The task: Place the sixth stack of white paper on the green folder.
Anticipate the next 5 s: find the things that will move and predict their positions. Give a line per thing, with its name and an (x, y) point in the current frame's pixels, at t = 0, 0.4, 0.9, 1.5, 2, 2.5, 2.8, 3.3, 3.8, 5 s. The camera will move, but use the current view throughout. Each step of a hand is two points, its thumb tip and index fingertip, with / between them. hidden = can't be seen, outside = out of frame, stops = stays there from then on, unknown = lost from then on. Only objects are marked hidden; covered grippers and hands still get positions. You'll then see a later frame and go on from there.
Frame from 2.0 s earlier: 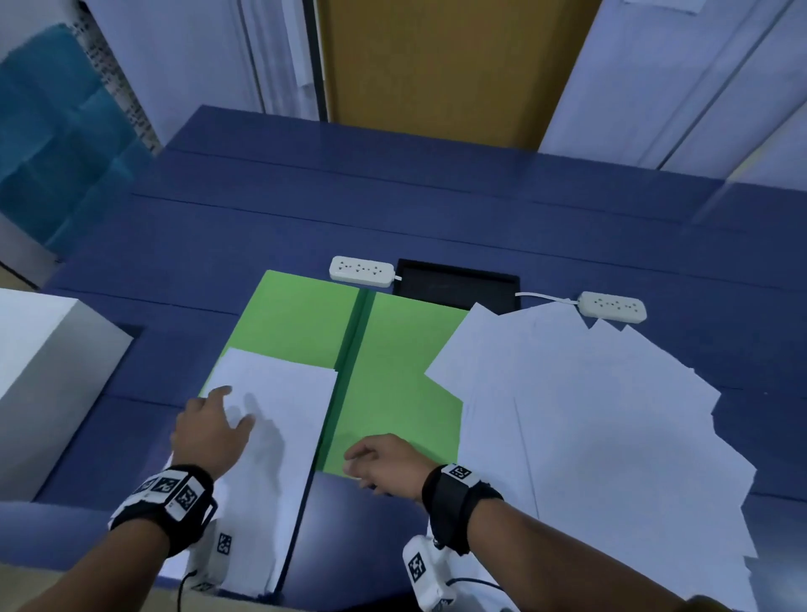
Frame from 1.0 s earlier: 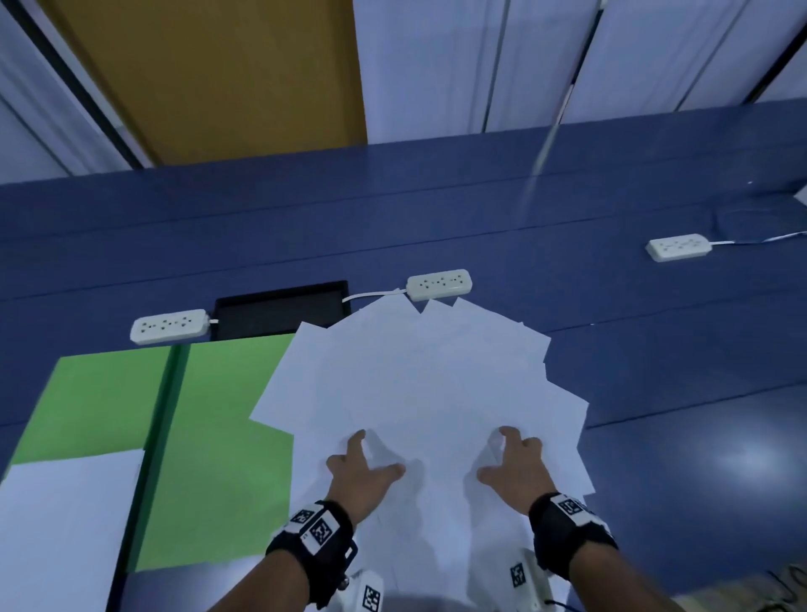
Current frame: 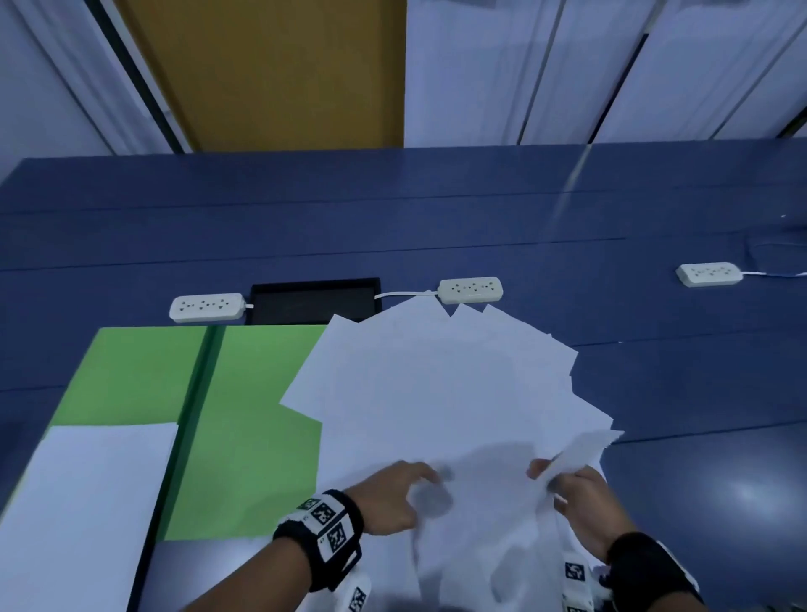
stack of white paper: (498, 530) (510, 533) (507, 531) (515, 514) (509, 453) (516, 427) (569, 397) (542, 425) (581, 411) (440, 470)
left hand: (405, 518)/(433, 483) (378, 432)/(350, 405) (373, 441)/(339, 394) (377, 427)/(396, 372) (466, 442)/(462, 392) (449, 402)/(433, 348) (422, 436)/(406, 403) (402, 510)/(407, 479) (380, 440)/(355, 385) (394, 412)/(397, 431)
right hand: (546, 490)/(535, 483) (552, 502)/(543, 486) (555, 508)/(537, 477) (549, 501)/(544, 485) unknown

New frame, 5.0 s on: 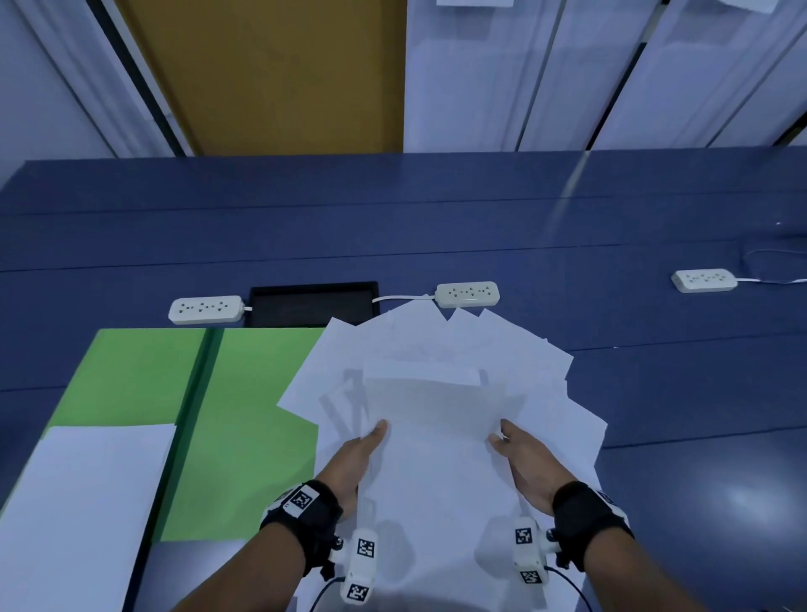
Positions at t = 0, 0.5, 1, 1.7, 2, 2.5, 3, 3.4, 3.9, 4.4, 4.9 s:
stack of white paper: (435, 473) (459, 451) (460, 433) (437, 420) (439, 423) (427, 465) (452, 384) (449, 384) (460, 391) (471, 396) (441, 382)
left hand: (389, 415)/(393, 434) (389, 422)/(393, 386) (398, 447)/(421, 409) (378, 397)/(386, 390) (377, 410)/(362, 382) (389, 414)/(380, 400) (418, 376)/(416, 355) (419, 384)/(409, 366) (421, 401)/(416, 385) (415, 434)/(419, 426) (382, 422)/(384, 414)
right hand: (489, 432)/(503, 422) (573, 435)/(570, 442) (559, 395)/(547, 390) (490, 415)/(473, 394) (523, 387)/(481, 389) (470, 425)/(463, 412) (490, 385)/(488, 362) (478, 397)/(480, 381) (483, 402)/(484, 392) (478, 436)/(481, 435) (455, 433)/(453, 427)

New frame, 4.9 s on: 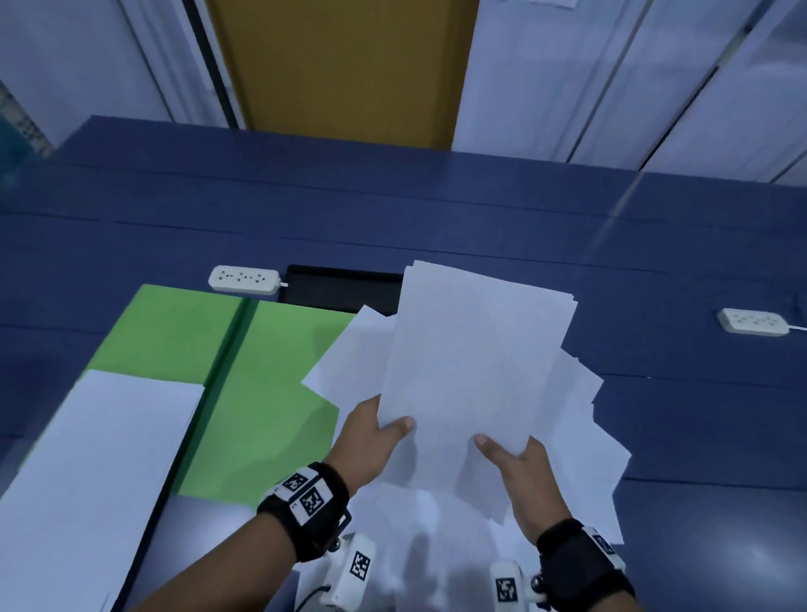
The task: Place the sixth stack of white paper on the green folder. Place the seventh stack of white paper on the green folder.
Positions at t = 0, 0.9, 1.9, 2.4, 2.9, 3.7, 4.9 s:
stack of white paper: (469, 385) (166, 441) (113, 452) stops
stack of white paper: hidden hidden hidden hidden (460, 511) (482, 507) (497, 448)
left hand: (408, 416)/(410, 407) (75, 476)/(79, 451) (93, 476)/(68, 433) (313, 453)/(313, 416) (430, 445)/(416, 392) (472, 450)/(477, 453) (466, 419)/(442, 391)
right hand: (480, 438)/(477, 432) (199, 479)/(179, 465) (199, 476)/(199, 469) (387, 458)/(381, 451) (514, 487)/(514, 473) (521, 489)/(524, 490) (560, 425)/(567, 427)

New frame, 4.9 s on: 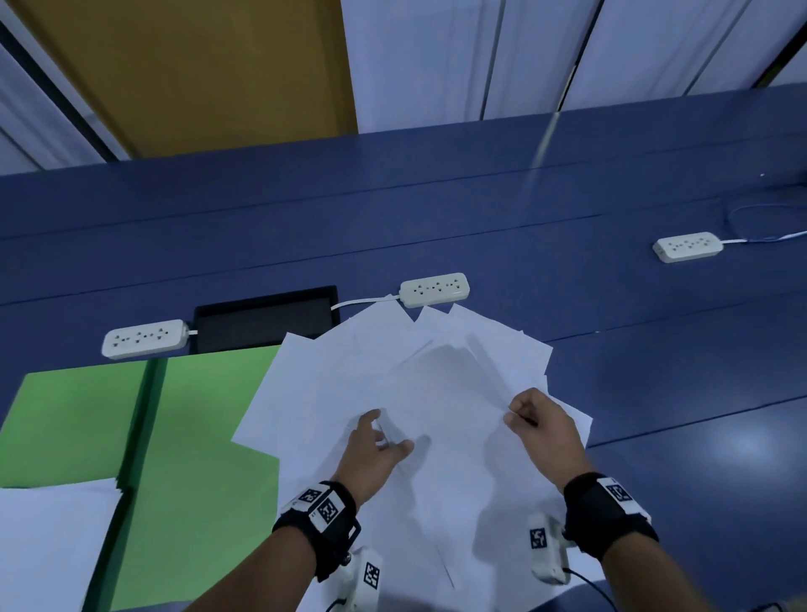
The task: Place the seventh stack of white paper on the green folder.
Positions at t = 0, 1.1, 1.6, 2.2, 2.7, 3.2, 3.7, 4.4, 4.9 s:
stack of white paper: (454, 454) (484, 491) (473, 504) (414, 538) (468, 509) (471, 506) (497, 507) (479, 484) (437, 493)
left hand: (411, 437)/(384, 409) (340, 451)/(310, 414) (319, 450)/(309, 416) (409, 426)/(416, 409) (376, 415)/(369, 385) (394, 429)/(376, 383) (423, 426)/(414, 374) (427, 394)/(410, 391) (322, 460)/(285, 449)
right hand: (510, 416)/(516, 417) (501, 490)/(506, 485) (495, 490)/(496, 488) (433, 494)/(422, 452) (512, 481)/(516, 483) (524, 484)/(531, 476) (546, 487)/(536, 463) (544, 484)/(529, 463) (542, 478)/(536, 442)

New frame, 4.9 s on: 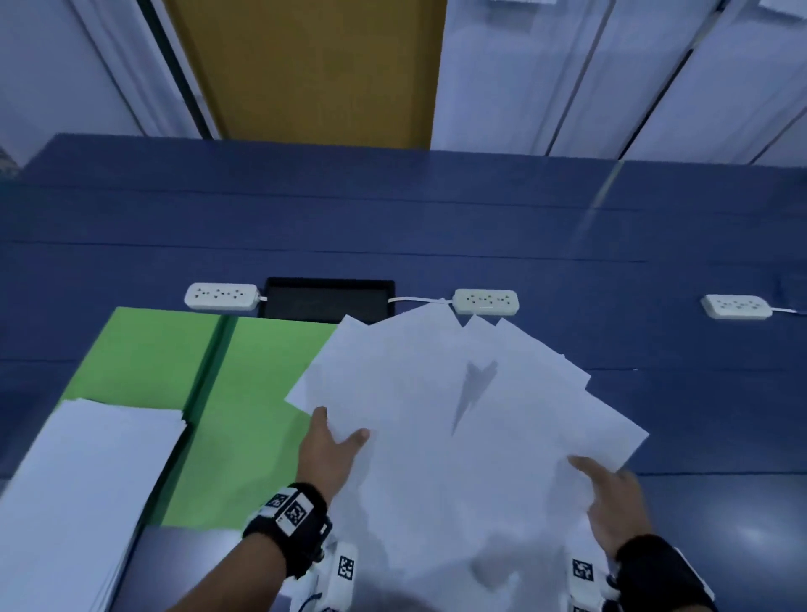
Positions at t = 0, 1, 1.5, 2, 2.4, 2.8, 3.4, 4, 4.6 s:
stack of white paper: (467, 486) (459, 489) (457, 452) (453, 435) (480, 387) (485, 384) (478, 400) (402, 413) (216, 448)
left hand: (372, 430)/(337, 415) (389, 395)/(427, 428) (439, 434)/(437, 391) (429, 414)/(437, 392) (450, 384)/(449, 366) (453, 376)/(448, 358) (445, 410)/(448, 404) (357, 435)/(354, 418) (141, 463)/(141, 437)
right hand: (570, 490)/(569, 457) (490, 435)/(495, 441) (489, 433)/(496, 418) (501, 429)/(489, 408) (527, 394)/(527, 377) (534, 381)/(537, 371) (508, 421)/(511, 418) (428, 433)/(425, 421) (251, 460)/(269, 409)

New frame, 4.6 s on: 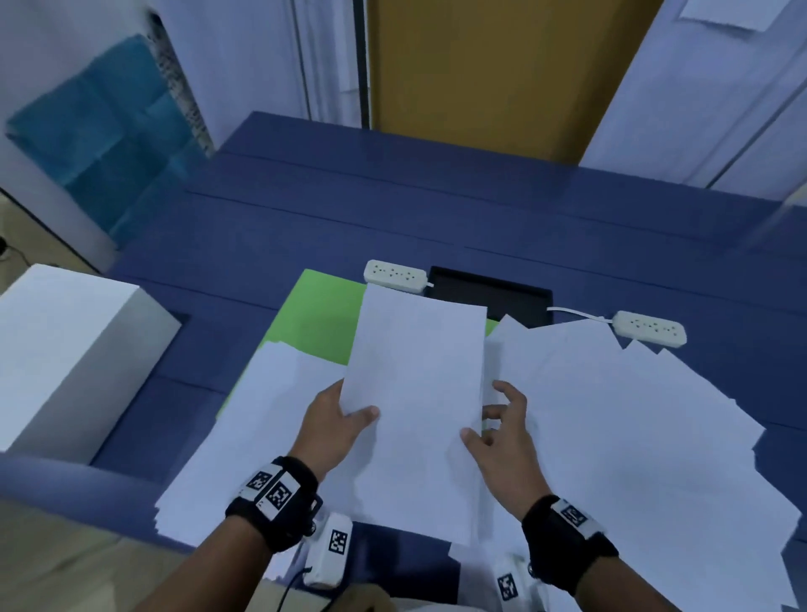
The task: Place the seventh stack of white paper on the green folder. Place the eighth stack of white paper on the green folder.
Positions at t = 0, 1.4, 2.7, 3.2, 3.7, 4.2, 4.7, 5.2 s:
stack of white paper: (414, 410) (277, 423) stops
stack of white paper: hidden hidden (634, 561) (651, 511) (665, 490) (700, 534) (642, 533) (643, 542)
left hand: (373, 408)/(371, 386) (363, 455)/(357, 424) (618, 516)/(631, 503) (666, 415)/(627, 401) (592, 448)/(596, 419) (661, 432)/(682, 424) (573, 397)/(534, 358) (567, 399)/(538, 359)
right hand: (468, 428)/(489, 386) (392, 456)/(396, 439) (685, 537)/(700, 516) (722, 505)/(718, 486) (726, 516)/(715, 500) (726, 502)/(739, 479) (691, 497)/(686, 497) (698, 504)/(687, 495)

